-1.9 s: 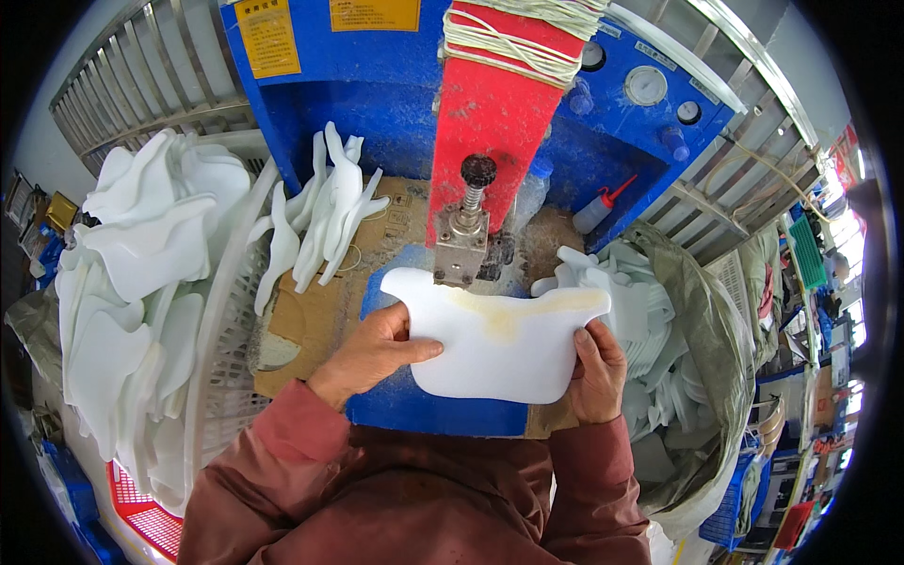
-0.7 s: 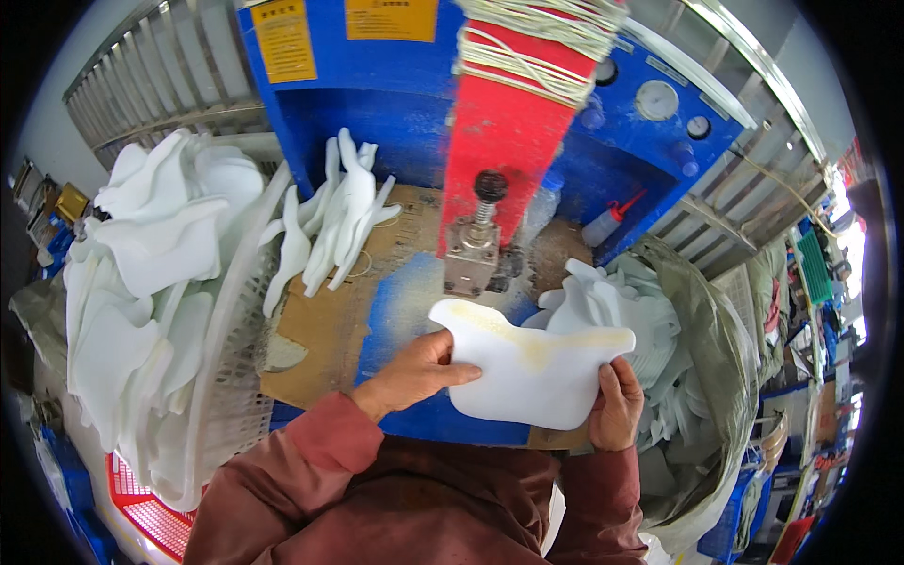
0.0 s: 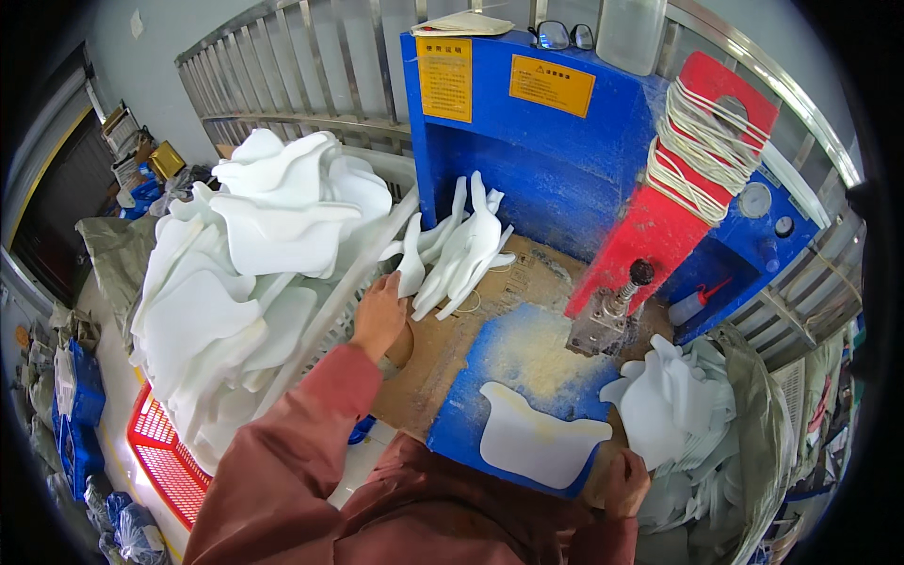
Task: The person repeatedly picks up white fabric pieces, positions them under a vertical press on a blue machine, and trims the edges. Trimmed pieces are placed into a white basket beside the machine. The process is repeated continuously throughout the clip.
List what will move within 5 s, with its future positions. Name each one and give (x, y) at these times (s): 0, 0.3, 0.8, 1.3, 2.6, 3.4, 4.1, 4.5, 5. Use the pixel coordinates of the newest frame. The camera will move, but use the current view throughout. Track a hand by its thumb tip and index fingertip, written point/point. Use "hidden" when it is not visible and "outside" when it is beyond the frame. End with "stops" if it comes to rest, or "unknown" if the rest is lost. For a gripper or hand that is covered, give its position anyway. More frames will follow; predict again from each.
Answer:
narrow white foam strip: (411, 261) (419, 253) (521, 475) (550, 434) (550, 406) (565, 409) (559, 418) (562, 418) (557, 410)
left hand: (403, 305)/(401, 279) (389, 295)/(390, 273) (445, 491)/(468, 468) (473, 420)/(480, 407) (482, 390)/(483, 382) (520, 404)/(528, 394) (515, 410)/(522, 405) (514, 409)/(525, 403) (563, 441)/(577, 427)
right hand: (613, 457)/(616, 451) (604, 471)/(606, 462) (483, 507)/(470, 475) (531, 477)/(535, 439) (525, 441)/(531, 413) (532, 437)/(534, 418) (593, 428)/(595, 421) (586, 426)/(590, 419) (601, 434)/(608, 423)

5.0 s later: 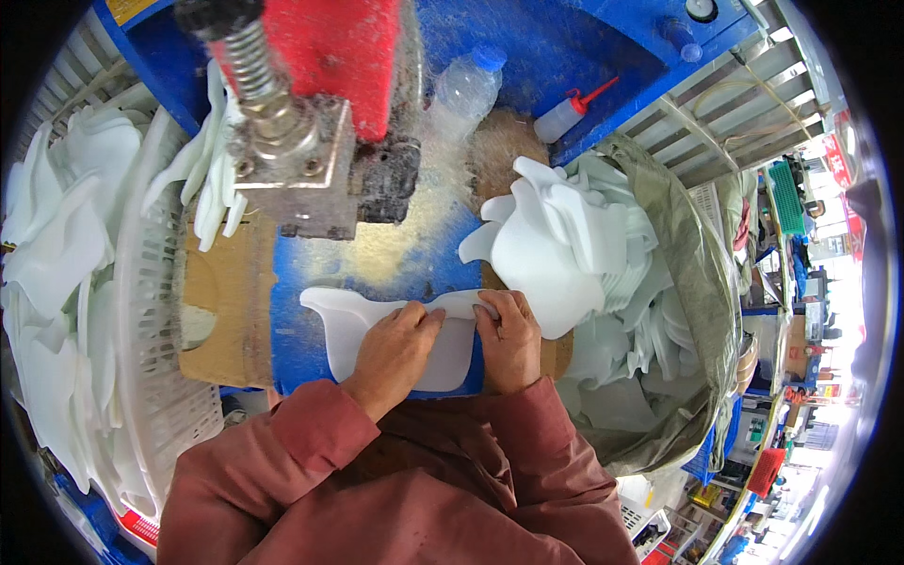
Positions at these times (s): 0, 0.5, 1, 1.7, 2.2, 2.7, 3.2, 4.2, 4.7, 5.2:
wide white fabric piece: (388, 339) (388, 337) (406, 337) (378, 318) (417, 338) (394, 364) (385, 353) (358, 393) (372, 384) (373, 384)
narrow white foam strip: (388, 312) (391, 313) (391, 312) (380, 297) (394, 309) (372, 328) (376, 324) (360, 368) (375, 357) (371, 342)
left hand: (430, 334)/(441, 311) (430, 337)/(438, 313) (425, 329)/(435, 312) (428, 310)/(422, 320) (431, 320)/(431, 303) (387, 343)/(400, 305) (378, 337)/(374, 301) (251, 412)/(236, 347) (301, 363)/(291, 332) (340, 386)/(328, 350)
right hand: (478, 311)/(482, 295) (490, 302)/(492, 297) (482, 298)/(482, 294) (485, 291)/(479, 287) (467, 307)/(473, 301) (442, 368)/(441, 358) (445, 356)/(444, 334) (455, 384)/(460, 372) (462, 341)/(464, 313) (365, 349)/(364, 319)

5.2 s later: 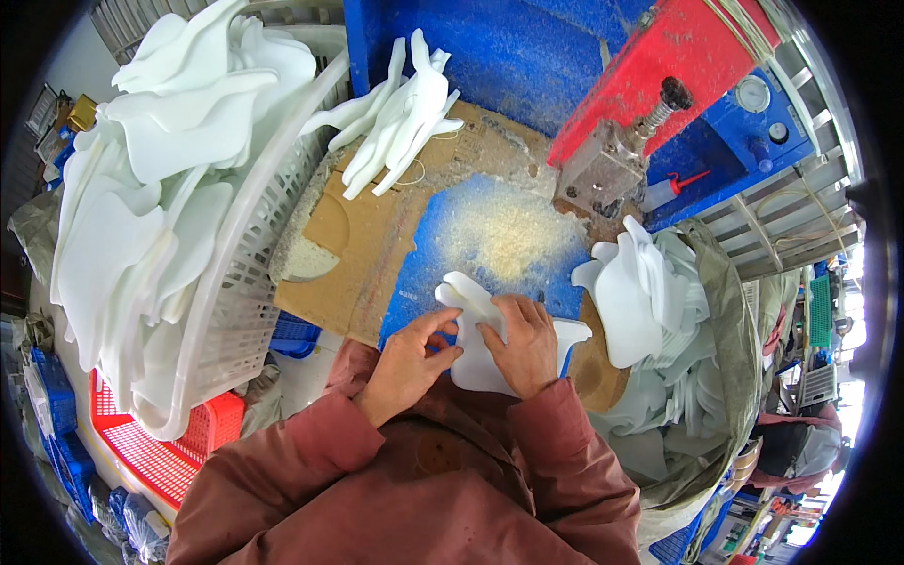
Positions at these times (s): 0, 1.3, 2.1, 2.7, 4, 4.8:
narrow white foam strip: (497, 319) (492, 323) (499, 324) (508, 324) (508, 332) (510, 333)
left hand: (458, 350)/(455, 316) (454, 350)/(453, 329) (453, 348)/(453, 330) (431, 324)/(434, 309) (429, 297)/(427, 286) (426, 298)/(432, 280)
right hand: (486, 326)/(497, 299) (478, 317)/(462, 296) (473, 319)/(459, 298) (472, 329)/(465, 309) (573, 365)/(579, 354) (570, 345)/(567, 342)

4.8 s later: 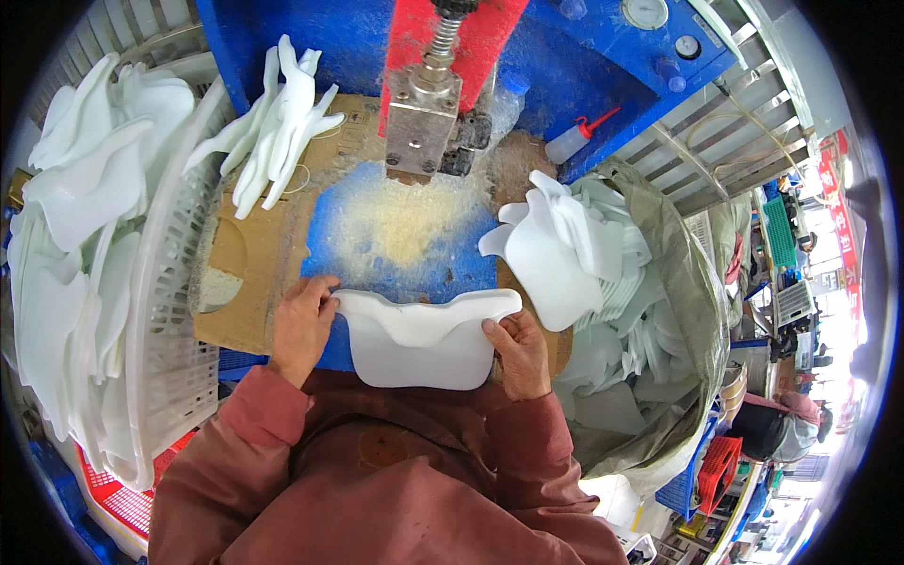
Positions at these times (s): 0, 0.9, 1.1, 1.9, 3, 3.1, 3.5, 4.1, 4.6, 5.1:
wide white fabric piece: (421, 350) (402, 354) (397, 355) (390, 352) (393, 347) (392, 348) (391, 347) (388, 348) (408, 371) (421, 366)
narrow white foam strip: (421, 322) (409, 334) (408, 333) (401, 330) (404, 323) (404, 324) (403, 322) (401, 327) (419, 331) (421, 321)
left hand: (331, 304)/(332, 285) (453, 371)/(455, 353) (458, 374)/(458, 356) (444, 360)/(446, 351) (445, 352)/(445, 344) (445, 352)/(447, 344) (446, 353)/(447, 346) (448, 352)/(452, 344) (427, 357)/(429, 322) (445, 352)/(435, 329)
right hand: (489, 323)/(486, 320) (480, 373)/(474, 340) (486, 371)/(476, 344) (475, 370)/(467, 346) (473, 362)/(460, 339) (471, 361)/(459, 340) (469, 363)/(459, 339) (458, 347)/(464, 329) (454, 350)/(447, 330) (477, 343)/(477, 331)

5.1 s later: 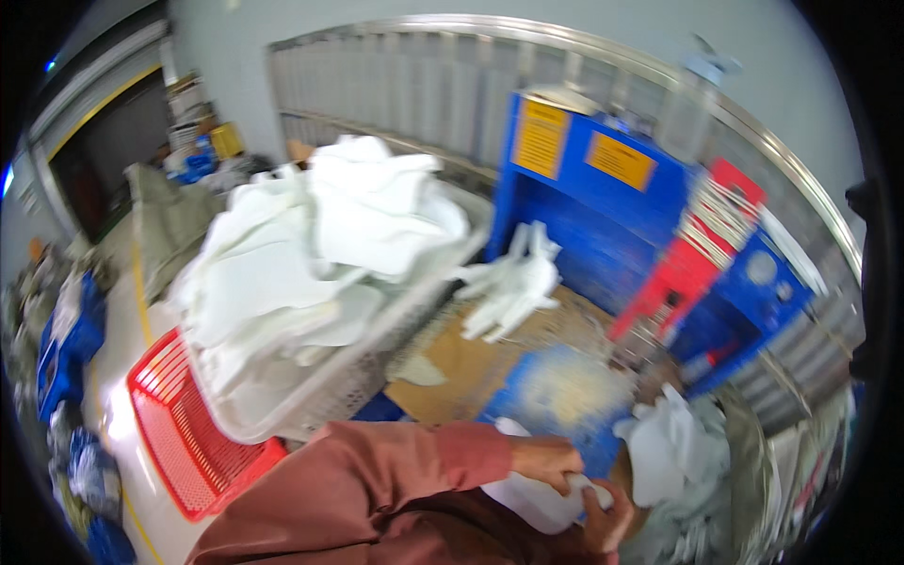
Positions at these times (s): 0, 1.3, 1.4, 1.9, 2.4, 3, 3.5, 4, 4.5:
wide white fabric piece: (537, 497) (527, 474) (529, 476) (517, 500) (506, 506) (489, 509) (493, 508) (497, 479) (486, 478)
narrow white foam strip: (554, 466) (527, 459) (531, 461) (522, 485) (518, 494) (503, 496) (505, 493) (510, 464) (499, 460)
left hand: (560, 493)/(558, 476) (449, 441)/(470, 423) (458, 436)/(481, 414) (470, 457)/(485, 439) (467, 468)/(485, 442) (472, 479)/(489, 455) (476, 466)/(487, 454) (471, 442)/(480, 436) (451, 442)/(470, 437)
right hand: (585, 493)/(589, 485) (599, 480)/(609, 466) (602, 483)/(614, 467) (581, 506)/(595, 486) (575, 510)/(584, 495) (563, 512)/(571, 499) (565, 517)/(572, 504) (572, 480)/(582, 467) (559, 476)/(576, 459)

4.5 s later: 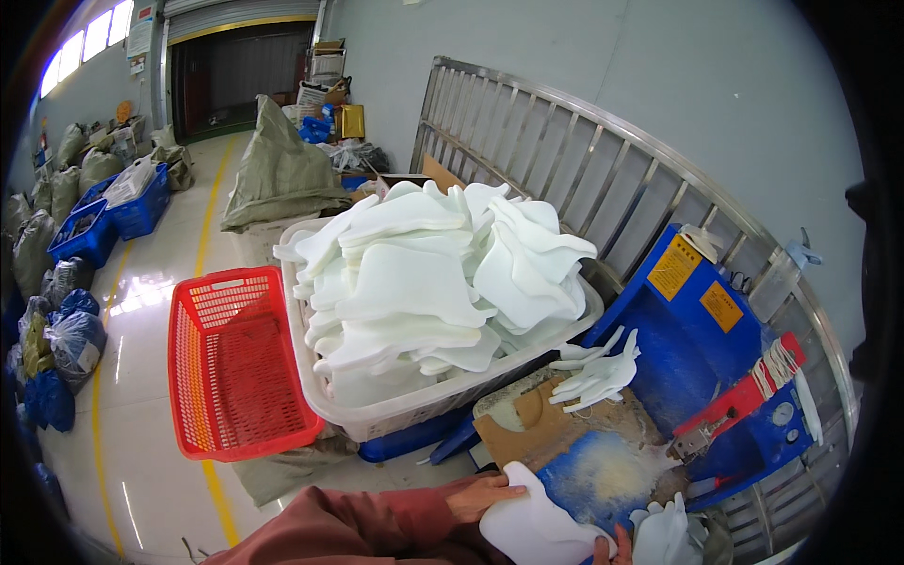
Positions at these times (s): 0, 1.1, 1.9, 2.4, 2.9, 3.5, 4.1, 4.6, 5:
wide white fabric piece: (537, 528) (543, 535) (534, 536) (532, 529) (553, 539) (431, 210) hidden hidden hidden
narrow white foam strip: (555, 516) (556, 524) (548, 524) (543, 512) (566, 517) (434, 190) hidden hidden hidden
wide white fabric piece: hidden hidden hidden hidden hidden hidden (686, 557) (673, 560) (714, 552)
left hand: (525, 490)/(534, 491) (525, 517)/(527, 517) (514, 524)/(513, 529) (514, 531)/(517, 534) (533, 535)/(535, 530) (377, 232)/(378, 233) (456, 357)/(472, 347) (547, 490)/(558, 485) (608, 549)/(616, 532)
right hand: (600, 539)/(612, 530) (605, 555)/(615, 545) (557, 503)/(558, 511) (546, 475)/(542, 493) (582, 510)/(587, 502) (604, 548)/(615, 534) outside (653, 563)/(655, 561) outside

